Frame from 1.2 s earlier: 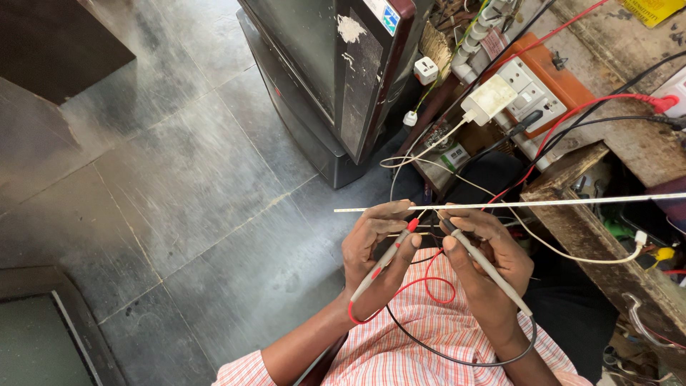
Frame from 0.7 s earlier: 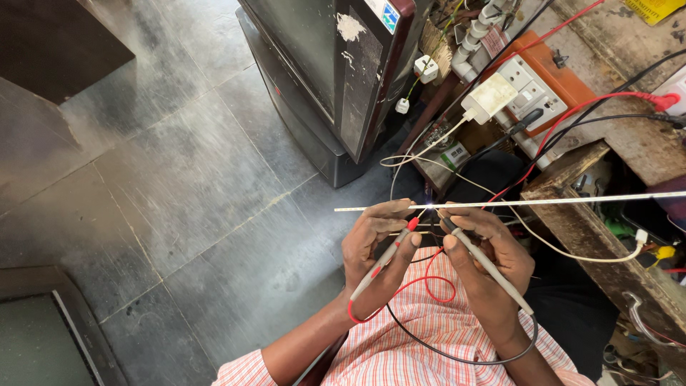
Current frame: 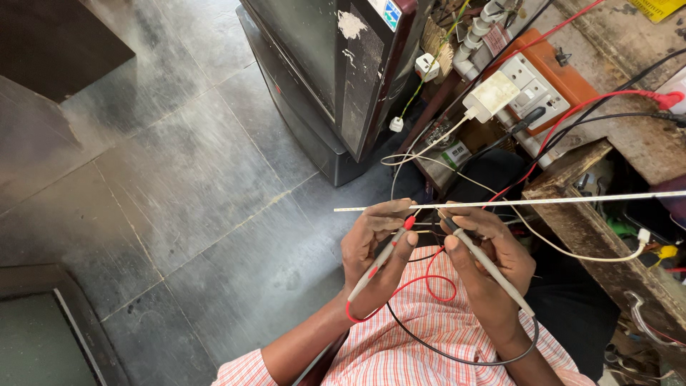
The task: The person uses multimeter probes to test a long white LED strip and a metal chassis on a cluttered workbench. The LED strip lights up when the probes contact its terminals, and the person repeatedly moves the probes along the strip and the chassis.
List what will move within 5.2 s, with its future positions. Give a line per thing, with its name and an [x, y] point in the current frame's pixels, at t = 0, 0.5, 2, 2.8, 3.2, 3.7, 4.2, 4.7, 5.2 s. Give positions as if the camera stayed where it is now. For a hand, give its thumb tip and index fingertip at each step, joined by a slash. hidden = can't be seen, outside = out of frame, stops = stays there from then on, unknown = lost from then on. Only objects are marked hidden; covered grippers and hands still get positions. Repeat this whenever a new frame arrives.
grey test probe with black tip and lead: [487, 265] [479, 265] [472, 265] [471, 264] [472, 266] stops
long white LED strip: [525, 202] [522, 204] [518, 204] [516, 202] [515, 205] [514, 205] stops
left hand: [412, 235]/[404, 222] [410, 235]/[403, 224] [406, 236]/[398, 228] [405, 235]/[398, 227] [403, 236]/[396, 231] [401, 236]/[395, 231] [403, 236]/[395, 230] [404, 240]/[396, 234] [404, 240]/[392, 237]
right hand: [449, 239]/[455, 219] [442, 241]/[449, 221] [436, 241]/[442, 222] [435, 239]/[441, 220] [435, 241]/[441, 222] stops

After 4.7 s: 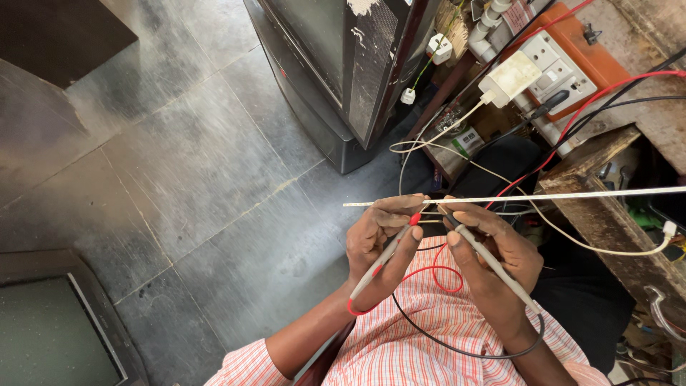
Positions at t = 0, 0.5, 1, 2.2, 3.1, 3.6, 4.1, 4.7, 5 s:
grey test probe with red tip and lead: [384, 256] [384, 257] [386, 258] [391, 267] [420, 289] [470, 322] [502, 336] [534, 311] [548, 298]
grey test probe with black tip and lead: [492, 262] [493, 260] [494, 261] [499, 260] [554, 317] outside [589, 385] stops
long white LED strip: [534, 197] [532, 197] [532, 196] [540, 198] [505, 189] stops
left hand: [417, 230]/[409, 224] [418, 230]/[404, 227] [420, 230]/[404, 226] [427, 233]/[409, 230] [467, 291]/[456, 274] [513, 329]/[537, 323] [543, 342]/[581, 347] [543, 313]/[575, 311] outside
right hand: [451, 234]/[459, 212] [452, 234]/[460, 212] [454, 235]/[461, 213] [453, 237]/[459, 215] [503, 276]/[510, 249] [548, 369]/[583, 353] [575, 371]/[602, 357] [572, 369]/[611, 357] [575, 373]/[608, 358]

